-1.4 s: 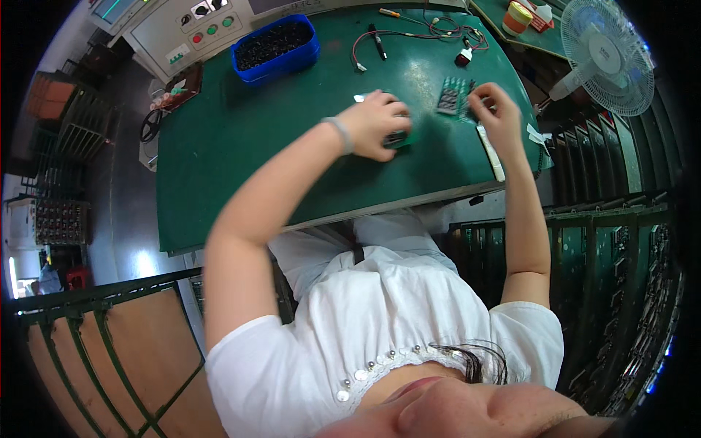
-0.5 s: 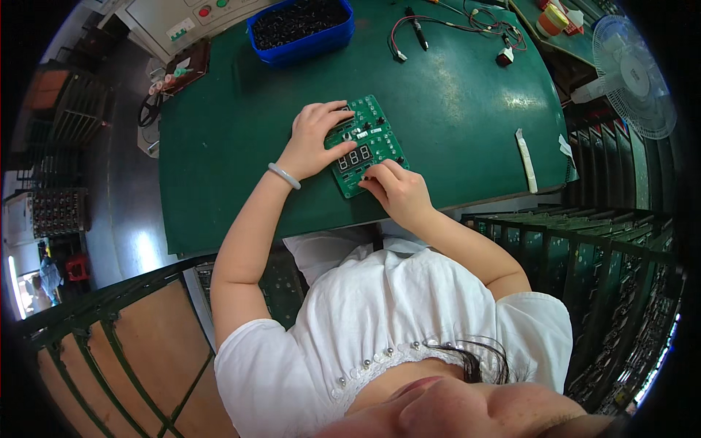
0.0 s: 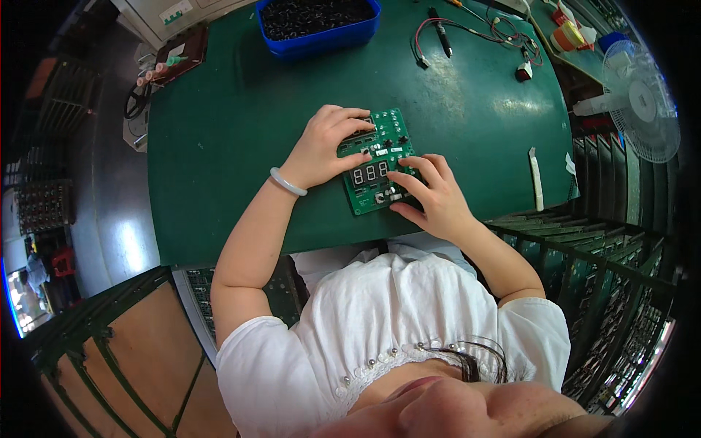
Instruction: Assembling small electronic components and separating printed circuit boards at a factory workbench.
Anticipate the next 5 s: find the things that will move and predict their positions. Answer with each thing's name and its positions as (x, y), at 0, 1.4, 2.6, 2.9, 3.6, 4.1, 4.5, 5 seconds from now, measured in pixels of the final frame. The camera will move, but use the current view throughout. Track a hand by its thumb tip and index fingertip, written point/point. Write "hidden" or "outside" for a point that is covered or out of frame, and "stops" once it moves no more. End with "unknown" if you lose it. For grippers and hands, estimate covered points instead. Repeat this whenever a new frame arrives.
left hand: (366, 158)/(370, 128) (313, 83)/(339, 75) (355, 102)/(382, 105) (360, 100)/(384, 103) (363, 113)/(356, 112) (354, 120)/(356, 120) (354, 117)/(351, 117) (382, 111)/(370, 123)
right hand: (401, 207)/(395, 175) (323, 110)/(318, 100) (389, 110)/(384, 102) (395, 105)/(397, 97) (395, 115)/(391, 110) (390, 114)/(388, 111) (388, 111)/(387, 107) (395, 103)/(398, 94)

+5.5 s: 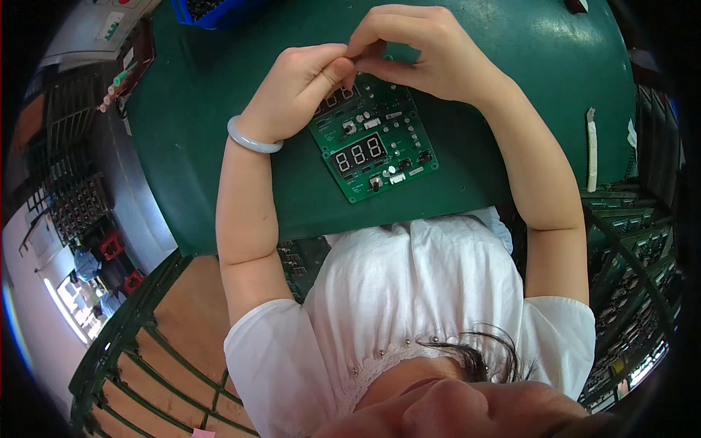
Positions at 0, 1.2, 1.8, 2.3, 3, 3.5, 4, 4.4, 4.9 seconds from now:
handful of small black plastic caps: hidden (292, 54) (313, 62) (335, 71) (350, 73) (332, 67) (317, 62) (320, 62) hidden
left hand: (354, 67)/(346, 76) (286, 15)/(304, 40) (348, 88)/(361, 70) (315, 36)/(372, 21) (334, 32)/(385, 29) (345, 39)/(365, 15) (306, 29)/(332, 46) (342, 53)/(355, 54) (346, 59)/(369, 52)
right hand: (371, 62)/(366, 52) (387, 60)/(371, 56) (382, 75)/(376, 67) (373, 70)/(367, 60) (363, 64)/(357, 52) (366, 68)/(359, 52) (412, 61)/(410, 55) (407, 66)/(401, 59) (413, 80)/(403, 67)

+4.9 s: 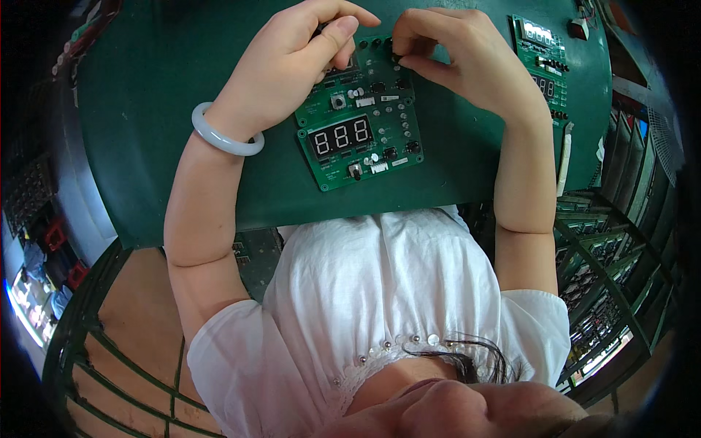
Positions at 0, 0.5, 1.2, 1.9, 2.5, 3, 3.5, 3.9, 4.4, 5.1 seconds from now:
handful of small black plastic caps: hidden hidden (330, 32) (347, 51) (361, 60) (364, 68) (304, 9) hidden hidden hidden
left hand: (353, 26)/(374, 26) (352, 19)/(359, 36) (334, 3)/(361, 16) (350, 5)/(388, 34) (349, 58)/outside (357, 69)/(435, 11) outside outside stops
right hand: (418, 64)/(411, 48) (399, 58)/(393, 48) (406, 49)/(404, 40) (392, 45)/(387, 24) (388, 25)/(388, 10) (383, 48)/(385, 29) (418, 55)/(417, 41) (415, 69)/(412, 59) (406, 59)/(400, 47) (384, 57)/(387, 49)

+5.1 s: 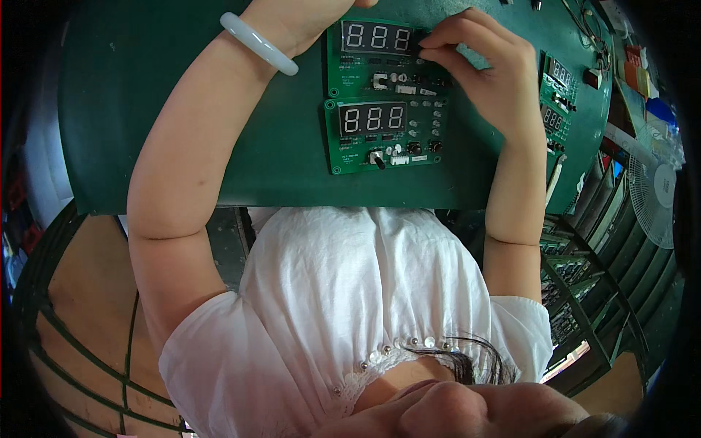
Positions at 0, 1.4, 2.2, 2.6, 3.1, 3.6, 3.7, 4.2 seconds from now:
handful of small black plastic caps: hidden (412, 68) (417, 96) (412, 87) (364, 42) (361, 39) (364, 38) (371, 39)
left hand: outside (410, 20)/(471, 50) (425, 57)/(464, 81) (428, 51)/(466, 67) (394, 10)/(405, 30) (408, 53)/(413, 59) (408, 51)/(413, 56) (412, 54)/(419, 57)
right hand: (441, 53)/(449, 46) (488, 75)/(494, 63) (460, 88)/(461, 75) (477, 77)/(482, 59) (458, 101)/(455, 83) (445, 111)/(439, 94) (443, 113)/(434, 94) (438, 102)/(441, 91)

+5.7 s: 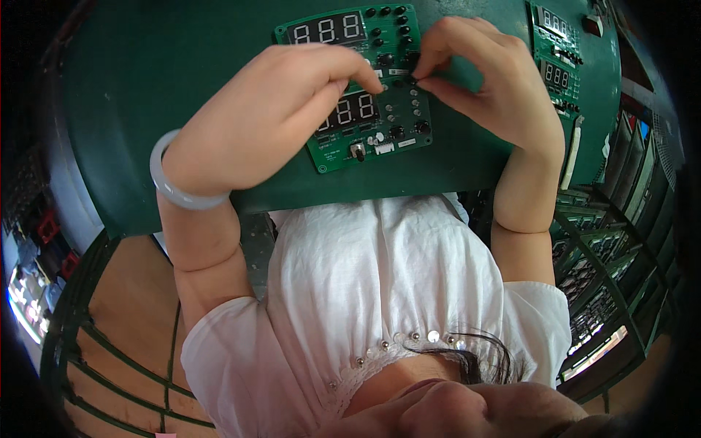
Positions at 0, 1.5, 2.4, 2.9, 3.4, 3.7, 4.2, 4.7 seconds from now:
handful of small black plastic caps: hidden hidden (330, 86) (336, 88) (365, 97) (386, 96) hidden hidden
left hand: (339, 83)/(368, 84) (362, 49)/(363, 45) (347, 50)/(382, 65) (342, 56)/(398, 67) (368, 77)/(419, 70) (382, 79)/(407, 21) (383, 36)/(401, 33) (379, 89)/(371, 82)
right hand: (434, 77)/(429, 62) (396, 75)/(398, 58) (418, 96)/(412, 90) (426, 78)/(428, 65) (403, 88)/(419, 82) (405, 83)/(407, 64) (441, 68)/(454, 56) (440, 95)/(444, 82)

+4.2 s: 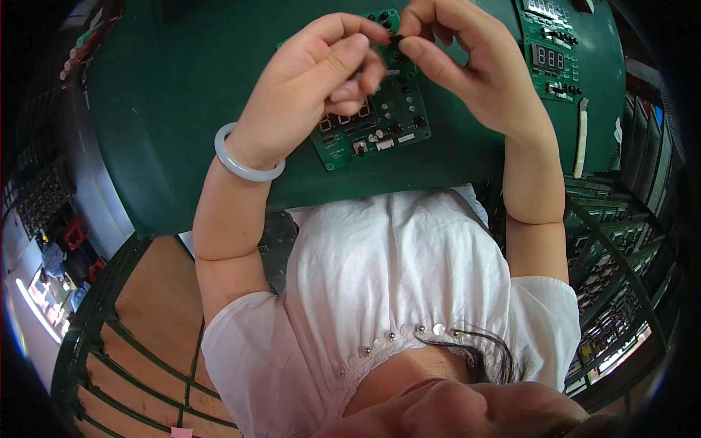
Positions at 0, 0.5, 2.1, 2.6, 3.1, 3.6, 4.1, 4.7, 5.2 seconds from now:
handful of small black plastic caps: hidden hidden hidden (327, 165) (359, 151) (365, 149) (370, 148) (347, 142) (297, 168)
left hand: (368, 39)/(389, 35) (377, 88)/(368, 83) (355, 71)/(344, 70) (310, 133)/(357, 126) (328, 136)/(384, 106) (349, 131)/(393, 110) (364, 132)/(397, 104) (334, 119)/(363, 87) (288, 132)/(317, 122)
right hand: (419, 60)/(428, 47) (437, 90)/(438, 76) (411, 88)/(409, 80) (389, 84)/(390, 75) (398, 134)/(392, 125) (411, 131)/(396, 120) (421, 153)/(413, 147) (419, 118)/(423, 106) (408, 107)/(401, 97)

